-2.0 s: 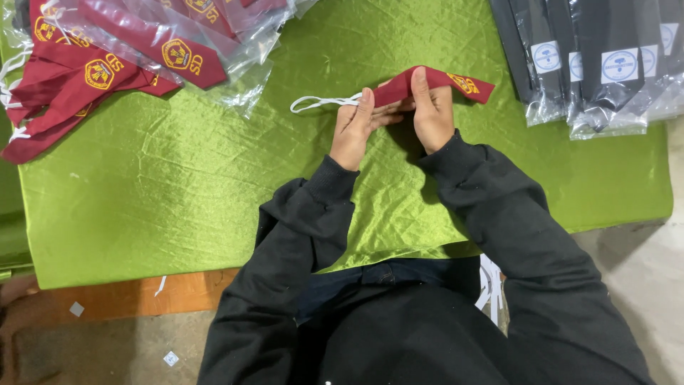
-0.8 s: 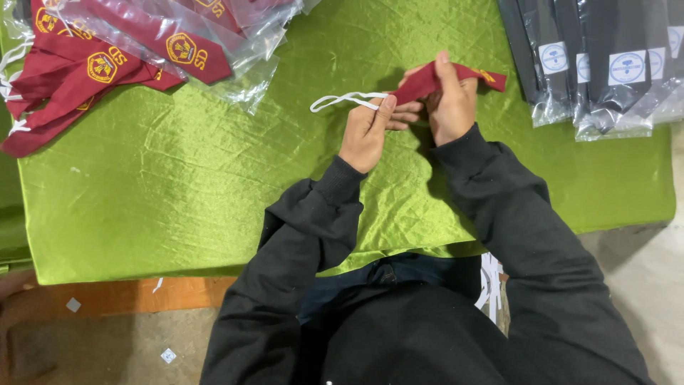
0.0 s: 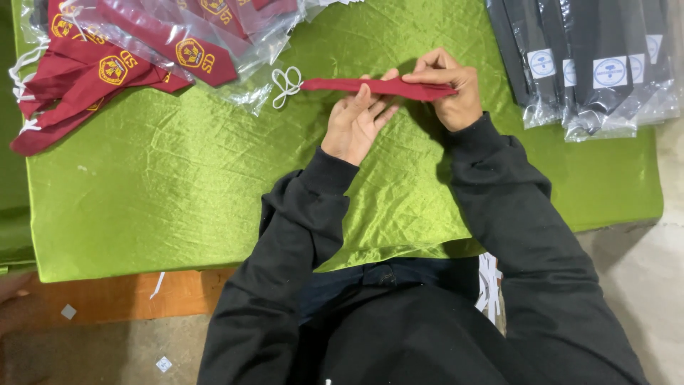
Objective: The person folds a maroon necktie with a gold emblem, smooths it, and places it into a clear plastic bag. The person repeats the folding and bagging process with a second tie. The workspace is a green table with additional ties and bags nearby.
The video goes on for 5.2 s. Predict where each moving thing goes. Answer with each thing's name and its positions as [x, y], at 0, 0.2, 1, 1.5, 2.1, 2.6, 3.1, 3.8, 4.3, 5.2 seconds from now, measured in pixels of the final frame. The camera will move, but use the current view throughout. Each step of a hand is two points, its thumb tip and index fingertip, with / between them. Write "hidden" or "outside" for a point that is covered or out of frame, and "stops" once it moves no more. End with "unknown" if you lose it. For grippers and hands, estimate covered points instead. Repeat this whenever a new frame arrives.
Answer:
maroon necktie with gold emblem: [383, 88] [372, 93] [367, 90] [364, 86] [362, 89] [361, 90] [357, 94] [364, 99] [358, 98] [360, 93]
left hand: [366, 88]/[380, 82] [370, 85]/[382, 71] [371, 86]/[390, 89] [362, 81]/[389, 83] [388, 96]/[391, 87] [397, 108]/[385, 119] [389, 101]/[389, 94] [392, 108]/[391, 116] [381, 91]/[386, 84] [384, 90]/[382, 75]
right hand: [407, 85]/[407, 76] [407, 83]/[397, 67] [401, 87]/[406, 90] [405, 83]/[394, 76] [398, 88]/[403, 93] [403, 85]/[394, 79] [398, 95]/[399, 96] [554, 19]/outside [413, 73]/[415, 61] [504, 10]/outside

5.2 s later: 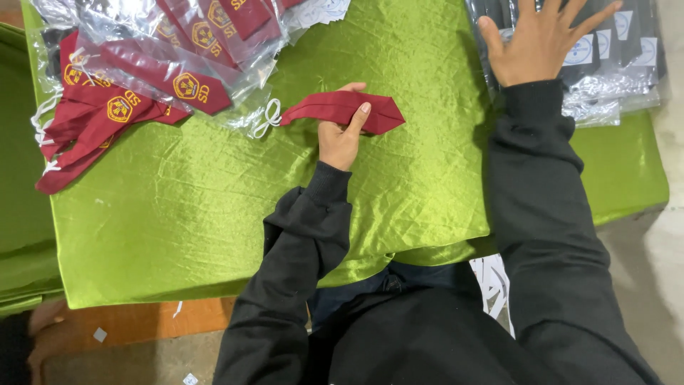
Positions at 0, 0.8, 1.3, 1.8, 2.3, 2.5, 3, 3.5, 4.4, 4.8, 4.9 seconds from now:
maroon necktie with gold emblem: [344, 108] [341, 104] [350, 98] [367, 99] [379, 98] [384, 96] [408, 93] [410, 94] [414, 107] [414, 112] [416, 101]
left hand: [367, 103]/[363, 89] [363, 103]/[357, 93] [350, 96]/[349, 84] [371, 107]/[375, 110] [362, 100]/[366, 96] [364, 102]/[366, 97] [366, 103]/[366, 97] [356, 98]/[366, 97] [355, 94]/[386, 108] [357, 104]/[380, 108] [357, 101]/[384, 102]
right hand: [473, 16]/outside [377, 91]/[366, 102] [388, 87]/[387, 89] [380, 90]/[382, 90] [407, 67]/[398, 78] [393, 80]/[384, 86] [390, 81]/[380, 87] [366, 100]/[370, 91] [361, 106]/[356, 99] [361, 107]/[351, 108] [383, 85]/[360, 98]

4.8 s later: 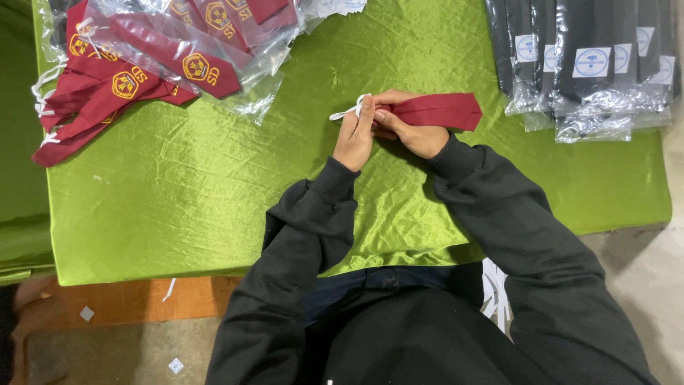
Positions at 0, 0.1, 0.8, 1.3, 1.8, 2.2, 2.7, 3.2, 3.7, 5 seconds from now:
maroon necktie with gold emblem: [427, 110] [430, 99] [408, 93] [395, 80] [408, 63] [383, 71] [368, 81] [369, 86] [370, 92] [369, 98]
left hand: [370, 98]/[393, 104] [371, 95]/[398, 98] [378, 103]/[365, 80] [315, 85]/[329, 81] [222, 82]/[245, 77] [323, 107]/[333, 104] [388, 83]/[386, 71] [380, 91]/[388, 94] [386, 102]/[392, 99] [360, 88]/[338, 54]
right hand: [374, 101]/[364, 101] [399, 80]/[374, 92] [410, 71]/[405, 85] [419, 67]/[413, 77] [445, 42]/[441, 49] [415, 67]/[416, 62] [407, 76]/[406, 92] [405, 83]/[404, 75] [400, 91]/[401, 87] [428, 93]/[414, 90]

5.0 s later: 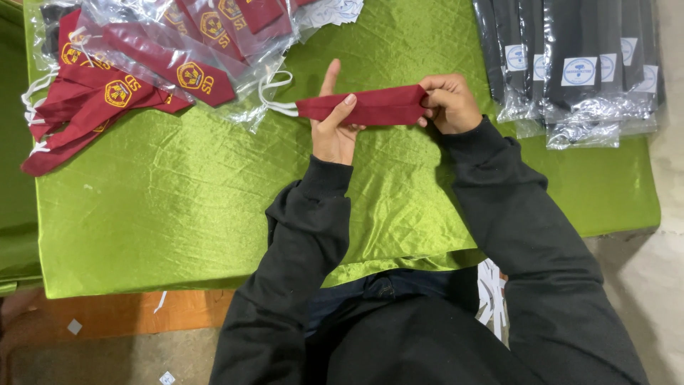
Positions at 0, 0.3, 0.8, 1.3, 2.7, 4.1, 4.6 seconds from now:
maroon necktie with gold emblem: [366, 107] [377, 99] [398, 98] [418, 91] [432, 73] [377, 129] [378, 152]
left hand: [356, 98]/[334, 64] [365, 93]/[359, 74] [377, 95]/[375, 96] [376, 95]/[379, 98] [350, 100]/[353, 124] [328, 91]/[336, 88] [336, 93]/[352, 82]
right hand: [424, 102]/[410, 99] [414, 106]/[393, 65] [406, 83]/[398, 89] [417, 78]/[394, 88] [456, 47]/[457, 60] [384, 125]/[383, 131] [375, 128]/[368, 114]

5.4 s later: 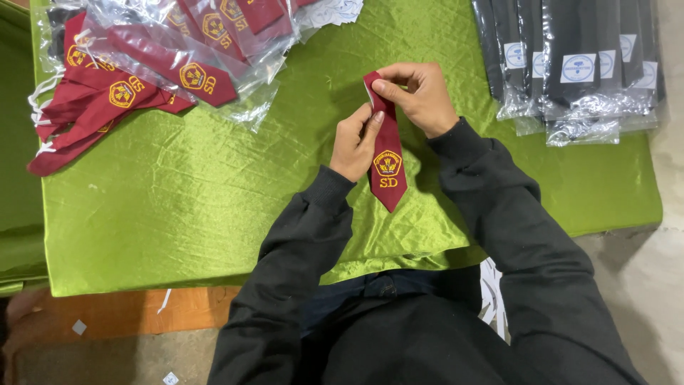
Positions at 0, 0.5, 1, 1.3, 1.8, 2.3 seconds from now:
maroon necktie with gold emblem: [386, 142] [398, 120] [392, 114] [386, 102] [389, 113] [392, 119]
left hand: [381, 114]/[386, 119] [394, 128]/[408, 132] [391, 126]/[401, 127] [381, 127]/[385, 125] [383, 130]/[385, 133] [387, 136]/[370, 116]
right hand: [374, 83]/[370, 81] [380, 53]/[383, 49] [396, 45]/[397, 39] [399, 41]/[399, 38] [392, 40]/[397, 41] [382, 48]/[392, 56]

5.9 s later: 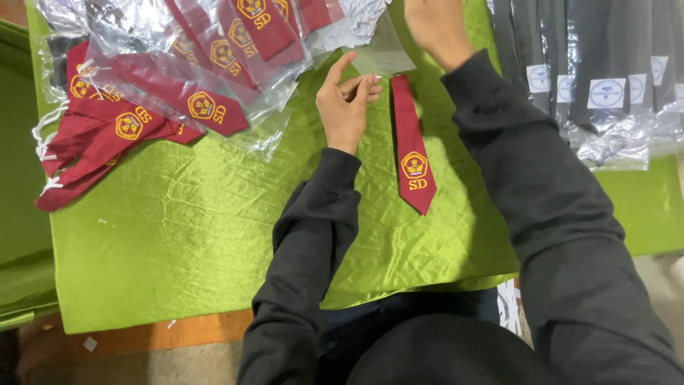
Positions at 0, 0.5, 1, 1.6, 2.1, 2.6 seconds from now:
clear plastic bag: [383, 51] [378, 49] [392, 40] [389, 39] [387, 47] [391, 55]
left hand: [371, 76]/[354, 53] [373, 78]/[357, 55] [368, 73]/[366, 50] [373, 84]/[364, 55] [433, 154]/[407, 132] [437, 189]/[403, 138]

